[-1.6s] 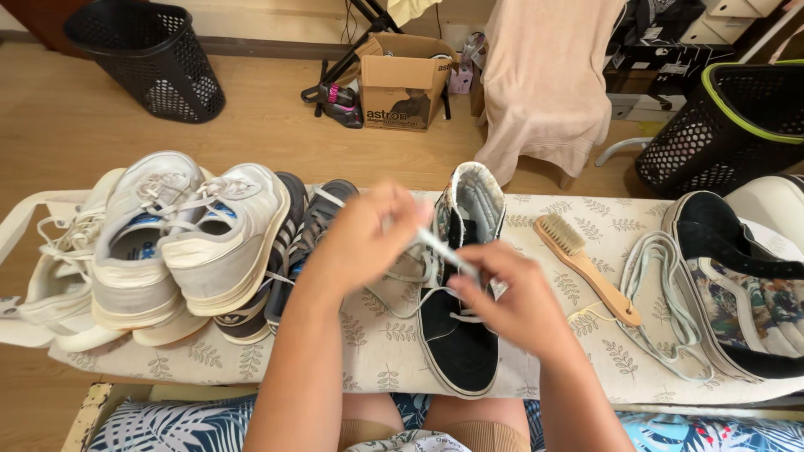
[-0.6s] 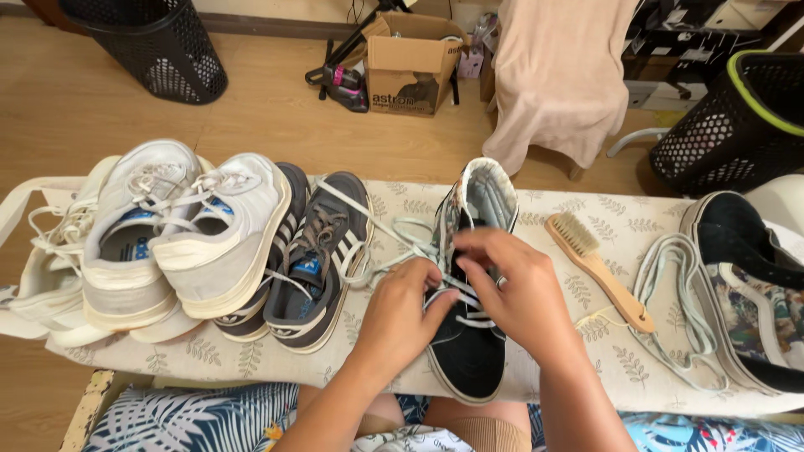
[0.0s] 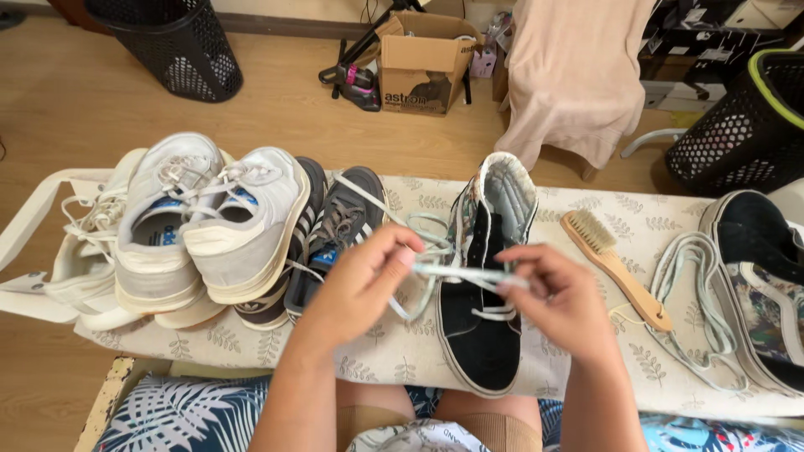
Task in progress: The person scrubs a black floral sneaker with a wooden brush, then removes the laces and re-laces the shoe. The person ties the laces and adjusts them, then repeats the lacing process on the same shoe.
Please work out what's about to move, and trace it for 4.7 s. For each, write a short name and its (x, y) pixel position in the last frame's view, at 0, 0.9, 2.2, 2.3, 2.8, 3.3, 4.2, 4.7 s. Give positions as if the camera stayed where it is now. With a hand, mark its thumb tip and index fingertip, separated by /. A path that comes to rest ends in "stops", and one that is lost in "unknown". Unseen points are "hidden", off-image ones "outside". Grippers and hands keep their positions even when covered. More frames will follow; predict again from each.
white shoelace: (459, 272) (486, 238) (468, 268) (468, 266) (466, 277) (469, 287) stops
left hand: (411, 256)/(417, 253) (450, 253)/(455, 231) (454, 306)/(469, 294) (450, 305)/(469, 293) (452, 287)/(449, 276) (467, 302)/(460, 298) (467, 299)/(460, 297) (475, 330)/(469, 284)
right hand: (509, 283)/(505, 251) (533, 234)/(528, 211) (512, 234)/(497, 213) (502, 240)/(487, 219) (504, 256)/(497, 233) (492, 315)/(484, 301) (483, 308)/(480, 292) (486, 307)/(486, 294)

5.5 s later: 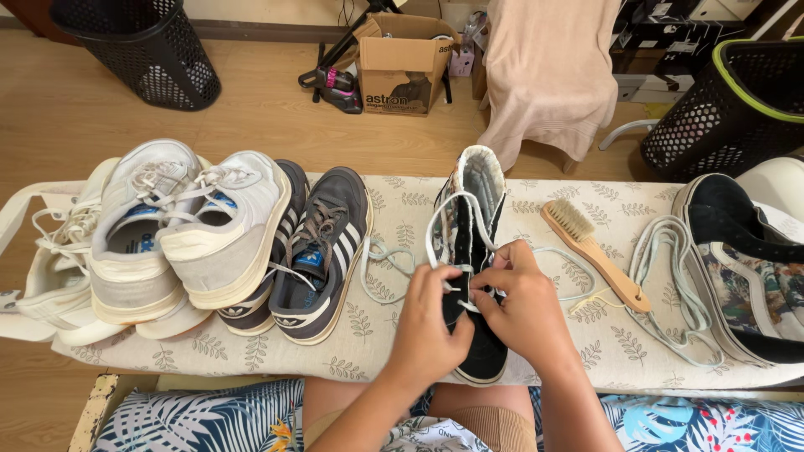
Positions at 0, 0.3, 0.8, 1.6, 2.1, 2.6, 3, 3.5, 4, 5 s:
white shoelace: (462, 274) (464, 274) (477, 276) (479, 278) (490, 287) (482, 289) (493, 290) (484, 290) (480, 290) (500, 289)
left hand: (460, 315)/(453, 270) (466, 289)/(454, 262) (459, 290)/(442, 251) (455, 291)/(429, 243) (455, 289)/(416, 242) (453, 291)/(427, 250) (458, 293)/(455, 290) (458, 291)/(456, 270) (471, 299)/(448, 280) (473, 295)/(481, 283)
right hand: (476, 298)/(473, 283) (475, 294)/(472, 281) (557, 301)/(556, 294) (502, 299)/(504, 289) (700, 288)/(700, 279) (524, 297)/(533, 295) (613, 280)/(621, 282) (550, 282)/(554, 268) (501, 296)/(508, 291) (562, 288)/(558, 280)

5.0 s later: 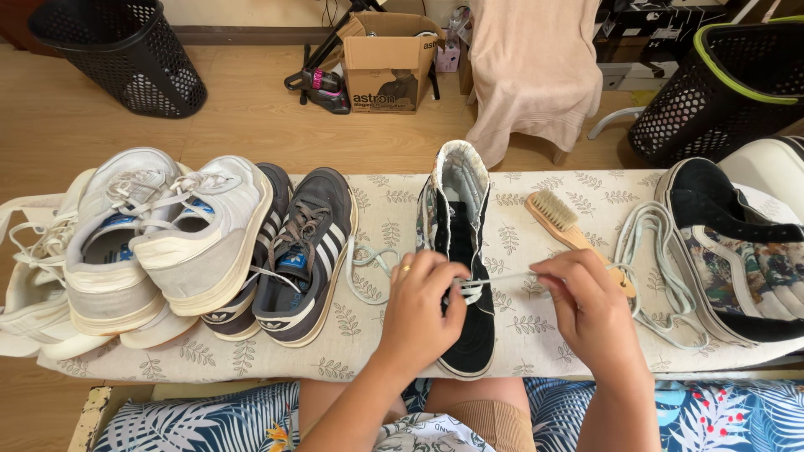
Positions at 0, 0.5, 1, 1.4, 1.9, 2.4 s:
white shoelace: (484, 281) (496, 257) (504, 270) (493, 280) (494, 291) (493, 265)
left hand: (457, 289)/(465, 276) (481, 252)/(481, 270) (503, 267)/(508, 274) (481, 262)/(481, 265) (448, 280)/(458, 283) (449, 282)/(461, 273)
right hand: (544, 277)/(540, 270) (555, 262)/(544, 249) (511, 278)/(511, 255) (521, 282)/(517, 263) (542, 271)/(530, 254) (556, 228)/(554, 211)

